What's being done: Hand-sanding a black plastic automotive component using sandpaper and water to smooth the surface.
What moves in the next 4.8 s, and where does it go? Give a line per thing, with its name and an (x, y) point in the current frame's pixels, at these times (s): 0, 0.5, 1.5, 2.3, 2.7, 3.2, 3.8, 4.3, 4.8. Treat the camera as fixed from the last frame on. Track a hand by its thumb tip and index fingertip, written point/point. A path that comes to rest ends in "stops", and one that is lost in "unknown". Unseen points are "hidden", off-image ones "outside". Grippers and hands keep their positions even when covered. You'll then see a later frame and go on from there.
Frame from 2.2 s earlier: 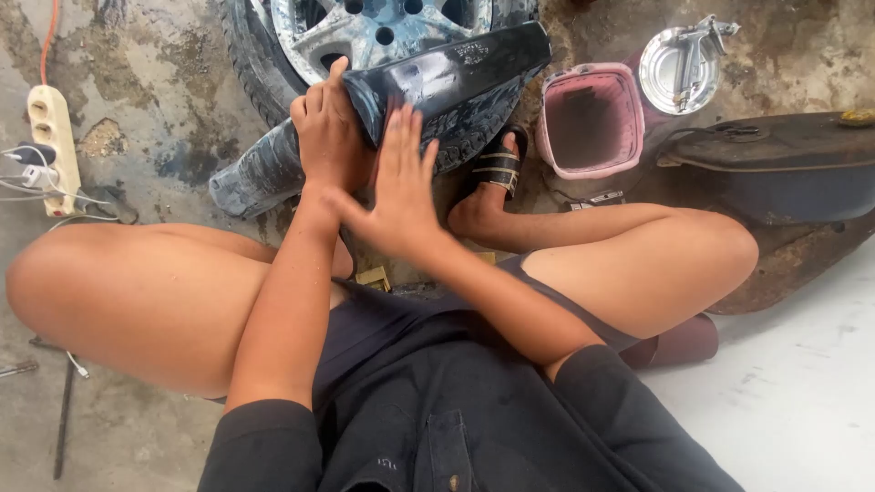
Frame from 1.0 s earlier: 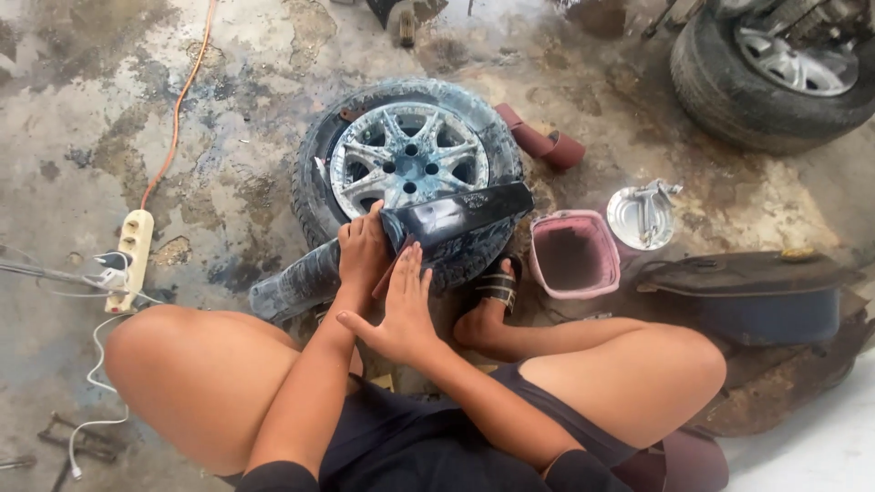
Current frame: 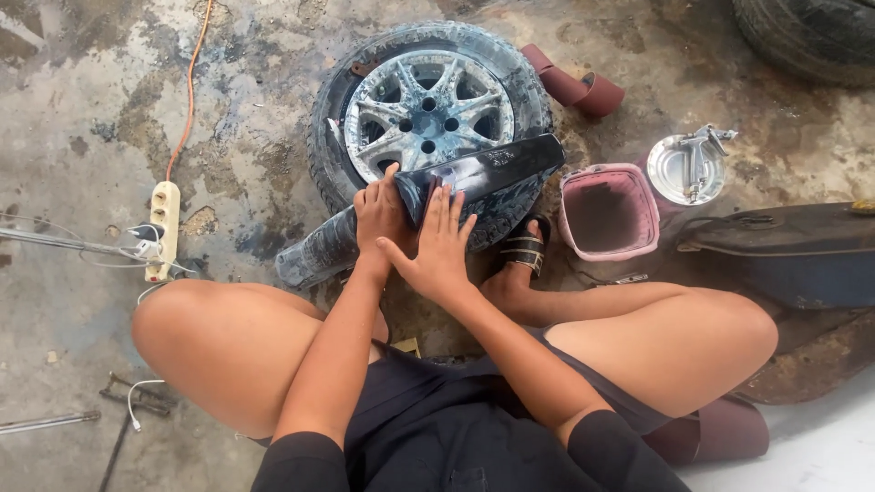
folded maroon sandpaper: (431, 200) (421, 220) (431, 196) (430, 194) (430, 207) (437, 195) (436, 202) (445, 191) (454, 184)
right hand: (377, 248)/(439, 190) (366, 265)/(430, 197) (376, 246)/(437, 186) (370, 256)/(434, 192) (364, 272)/(432, 202) (371, 261)/(439, 196) (363, 274)/(436, 199) (382, 255)/(455, 185) (405, 238)/(459, 174)

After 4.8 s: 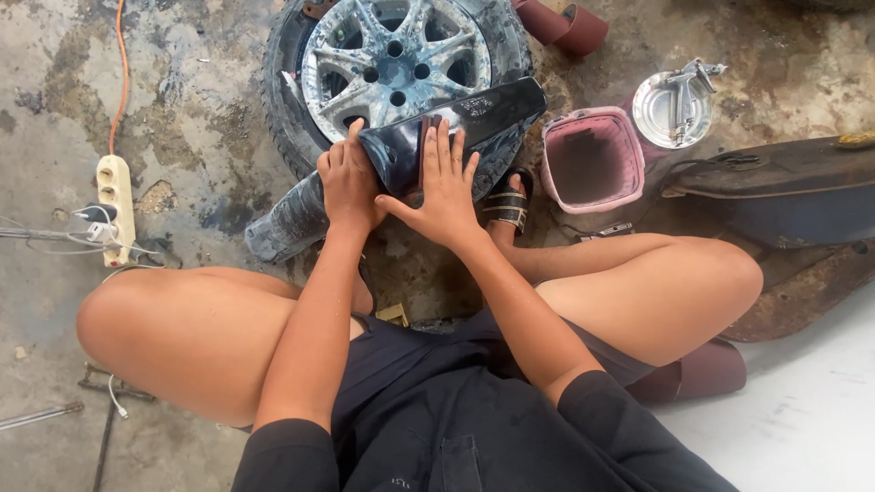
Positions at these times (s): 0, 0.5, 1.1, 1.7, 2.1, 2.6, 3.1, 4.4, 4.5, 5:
folded maroon sandpaper: (425, 138) (415, 146) (404, 167) (407, 165) (425, 148) (402, 191) (400, 171) (407, 158) (396, 176) (406, 172)
left hand: (380, 172)/(353, 118) (413, 192)/(354, 118) (399, 179)/(354, 118) (404, 177)/(352, 116) (406, 189)/(354, 115) (392, 177)/(352, 115) (399, 172)/(351, 120) (397, 181)/(354, 117) (398, 172)/(353, 122) (398, 182)/(354, 115)
right hand: (376, 202)/(430, 127) (381, 216)/(416, 138) (348, 263)/(403, 164) (346, 257)/(407, 160) (363, 221)/(429, 139) (354, 236)/(409, 163) (339, 258)/(399, 162) (355, 234)/(408, 145) (339, 268)/(399, 166) (372, 215)/(408, 148)

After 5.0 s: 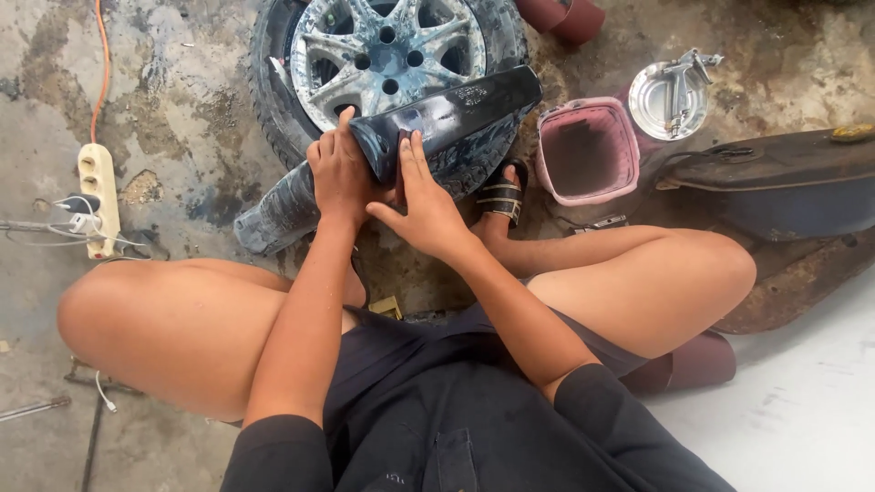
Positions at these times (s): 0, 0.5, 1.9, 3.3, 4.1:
folded maroon sandpaper: (401, 164) (434, 143) (386, 188) (387, 193) (396, 180)
left hand: (392, 173)/(346, 105) (406, 184)/(347, 106) (389, 174)/(346, 108) (392, 153)/(350, 109) (396, 160)/(349, 108)
right hand: (366, 208)/(403, 139) (443, 159)/(431, 138) (350, 258)/(386, 164) (358, 234)/(387, 153) (380, 214)/(399, 143)

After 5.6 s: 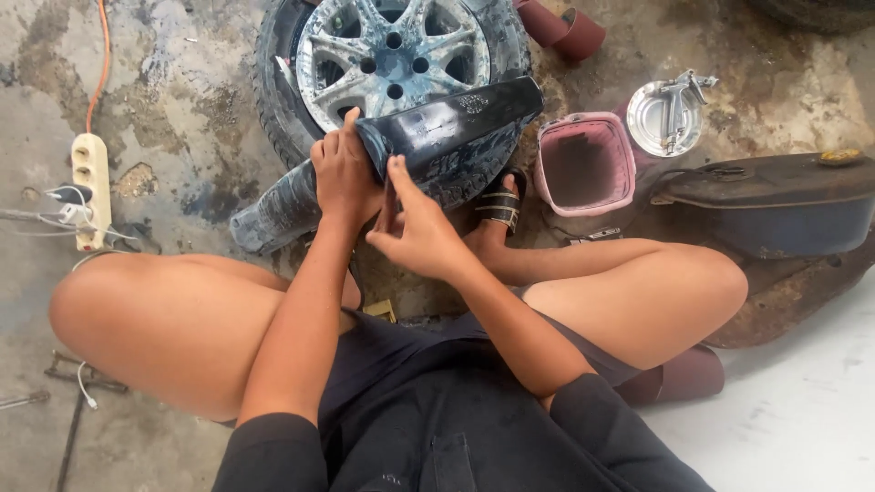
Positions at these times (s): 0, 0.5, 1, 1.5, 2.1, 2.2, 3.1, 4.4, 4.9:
black plastic automotive part: (427, 127) (426, 127) (425, 128) (427, 126) (425, 125) (425, 124) (435, 140) (443, 159) (440, 156)
folded maroon sandpaper: (388, 200) (383, 205) (388, 204) (391, 202) (399, 191) (415, 179) (404, 209) (422, 244) (417, 248)
left hand: (393, 167)/(351, 107) (393, 156)/(353, 110) (399, 156)/(356, 108) (394, 175)/(353, 107) (392, 178)/(349, 107) (400, 180)/(349, 106) (407, 180)/(364, 127) (396, 227)/(380, 151) (409, 207)/(385, 146)
right hand: (372, 238)/(393, 156) (365, 243)/(388, 160) (372, 237)/(393, 155) (371, 241)/(391, 158) (384, 224)/(406, 151) (397, 211)/(423, 142) (384, 248)/(412, 171) (410, 274)/(421, 204) (406, 270)/(421, 199)

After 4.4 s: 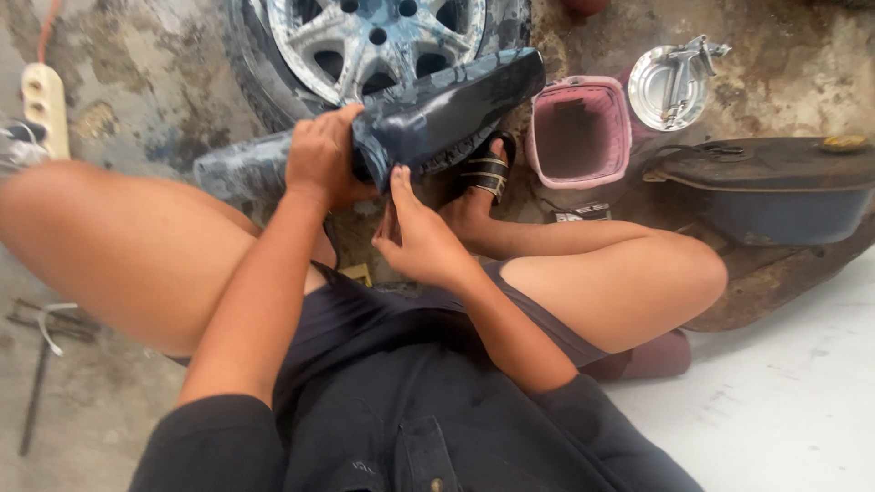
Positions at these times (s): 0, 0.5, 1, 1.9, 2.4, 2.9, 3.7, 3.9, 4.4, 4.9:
folded maroon sandpaper: (391, 212) (386, 215) (388, 208) (404, 160) (398, 186) (420, 155) (418, 150) (417, 157) (423, 152) (415, 166)
left hand: (372, 190)/(355, 105) (384, 169)/(358, 99) (381, 173)/(357, 96) stops
right hand: (376, 243)/(393, 168) (373, 238)/(394, 163) (374, 232)/(394, 159) (384, 194)/(414, 114) (386, 210)/(405, 147) (403, 182)/(425, 139) (448, 155)/(441, 138) (434, 166)/(439, 145) (447, 154)/(452, 151) (408, 177)/(409, 144)

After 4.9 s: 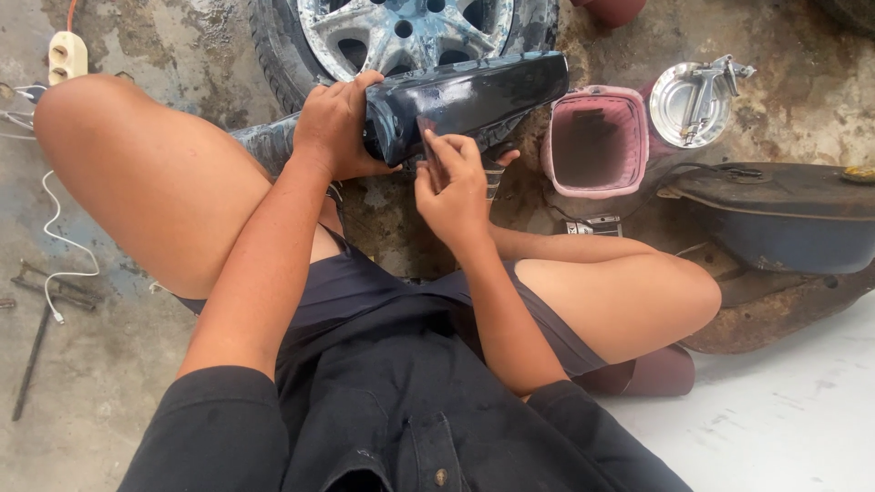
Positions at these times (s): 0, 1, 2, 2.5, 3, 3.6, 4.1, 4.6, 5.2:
folded maroon sandpaper: (432, 154) (412, 150) hidden hidden hidden (396, 147) hidden hidden (489, 126)
right hand: (423, 165)/(428, 132) (400, 188)/(418, 136) (396, 190)/(409, 137) (401, 194)/(407, 136) (398, 187)/(412, 134) (384, 200)/(396, 147) (394, 199)/(401, 145) (430, 163)/(431, 109) (481, 138)/(496, 97)

